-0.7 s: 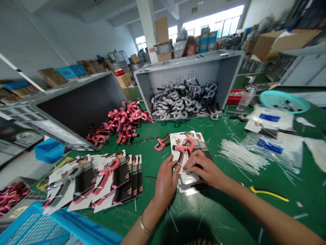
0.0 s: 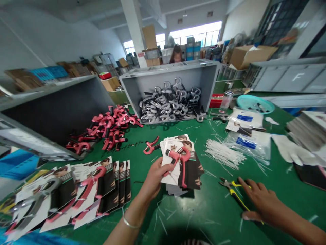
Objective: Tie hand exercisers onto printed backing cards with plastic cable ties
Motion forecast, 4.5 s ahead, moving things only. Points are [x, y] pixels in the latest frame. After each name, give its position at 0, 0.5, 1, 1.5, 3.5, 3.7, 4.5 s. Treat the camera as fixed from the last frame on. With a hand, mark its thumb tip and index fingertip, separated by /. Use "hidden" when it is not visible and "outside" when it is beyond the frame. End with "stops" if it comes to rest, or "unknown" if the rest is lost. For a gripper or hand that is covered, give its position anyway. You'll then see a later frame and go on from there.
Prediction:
yellow-handled cutting pliers: [236, 194] [228, 186] [200, 165] [194, 160] hidden [215, 204] [215, 204]
pink and black hand exerciser: [179, 159] [177, 154] [177, 156] [176, 155] hidden [32, 195] [32, 195]
printed backing card: [180, 164] [179, 160] [178, 162] [178, 161] hidden [36, 199] [36, 199]
printed backing card: hidden hidden hidden hidden [183, 158] [183, 158] [167, 160]
right hand: [244, 206]/[238, 180] [237, 190]/[221, 189] [210, 165]/[196, 150] [203, 162]/[196, 157] unknown

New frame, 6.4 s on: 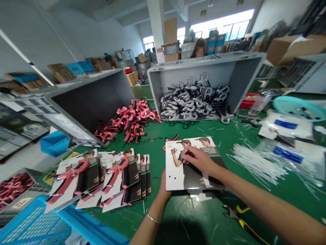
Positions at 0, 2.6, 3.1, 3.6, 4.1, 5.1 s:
printed backing card: [184, 165] [185, 164] [184, 163] [183, 162] [179, 165] [189, 172]
white plastic cable tie: hidden hidden hidden hidden [238, 159] [207, 142]
right hand: [183, 155]/[183, 157] [185, 161]/[180, 162] [185, 161]/[180, 162] [182, 160]/[182, 163] [234, 160]/[232, 160] [216, 138]/[216, 139]

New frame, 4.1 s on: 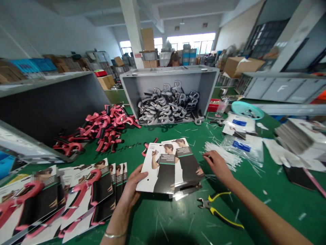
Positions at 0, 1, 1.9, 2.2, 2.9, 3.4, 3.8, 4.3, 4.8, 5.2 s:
printed backing card: [157, 168] [162, 176] [163, 173] [164, 173] [166, 173] [165, 173] [165, 173] [165, 175] [172, 160] [180, 167]
white plastic cable tie: [157, 161] hidden hidden hidden hidden hidden hidden hidden [169, 154] [176, 159]
white plastic cable tie: [206, 154] [173, 143] [151, 158] [155, 156] [157, 159] [155, 160] [153, 162] [158, 160] [167, 170] [174, 180]
left hand: [150, 171]/[152, 161] [152, 167]/[154, 163] [158, 168]/[156, 165] [154, 180]/[156, 179] [158, 171]/[158, 164] [160, 169]/[158, 163] [160, 168]/[158, 162] [152, 159]/[152, 157] [161, 172]/[160, 173] [157, 177]/[161, 177]
right hand: [203, 156]/[202, 156] [183, 138]/[184, 139] [160, 155]/[160, 156] [162, 155]/[162, 156] [161, 154]/[161, 155] [162, 155]/[157, 158] [162, 160]/[157, 160] [158, 158]/[158, 159] [211, 162]/[212, 163] [210, 160]/[212, 162]

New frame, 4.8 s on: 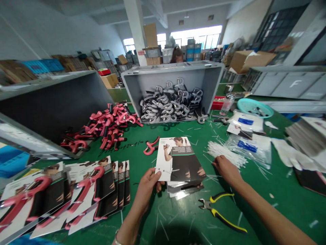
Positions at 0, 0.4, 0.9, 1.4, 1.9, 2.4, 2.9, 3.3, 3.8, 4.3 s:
pink and black hand exerciser: [151, 146] [151, 146] [150, 149] [163, 157] [176, 157] [180, 164] stops
printed backing card: [173, 160] [181, 167] [181, 167] [181, 167] [181, 167] [181, 167] [181, 169] stops
white plastic cable tie: [171, 153] [178, 159] stops
white plastic cable tie: [166, 171] [174, 182] [180, 182] stops
left hand: [162, 172]/[161, 172] [158, 177]/[162, 176] [150, 155]/[149, 155] [161, 137]/[159, 147] [173, 140]/[171, 146] [178, 156]/[180, 156] [177, 159]/[179, 160] stops

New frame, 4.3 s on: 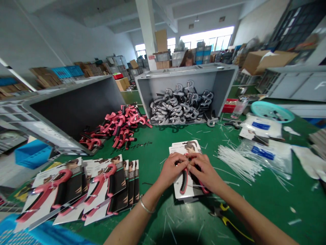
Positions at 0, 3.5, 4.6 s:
left hand: [187, 162]/[188, 164] [187, 188]/[192, 187] [186, 188]/[190, 182]
right hand: [188, 165]/[190, 171] [191, 180]/[186, 181] [190, 183]/[190, 184]

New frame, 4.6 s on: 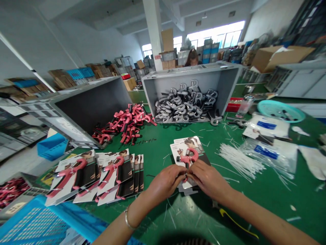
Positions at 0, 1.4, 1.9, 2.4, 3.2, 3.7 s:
yellow-handled cutting pliers: [225, 211] [225, 211] [225, 211] [216, 189] [206, 164] [213, 173]
pink and black hand exerciser: [188, 160] [184, 158] [176, 159] [193, 158] [190, 159] [191, 164]
printed backing card: [192, 165] [187, 164] [175, 165] [193, 163] [191, 165] [192, 171]
white plastic cable tie: [186, 175] [180, 169] hidden hidden hidden hidden
left hand: [185, 177]/[189, 173] [177, 176]/[177, 173] [162, 164]/[167, 167] [187, 164]/[186, 161] [184, 163]/[184, 160] [182, 170]/[182, 163]
right hand: [189, 174]/[190, 175] [184, 171]/[184, 175] [237, 224]/[227, 194] unknown

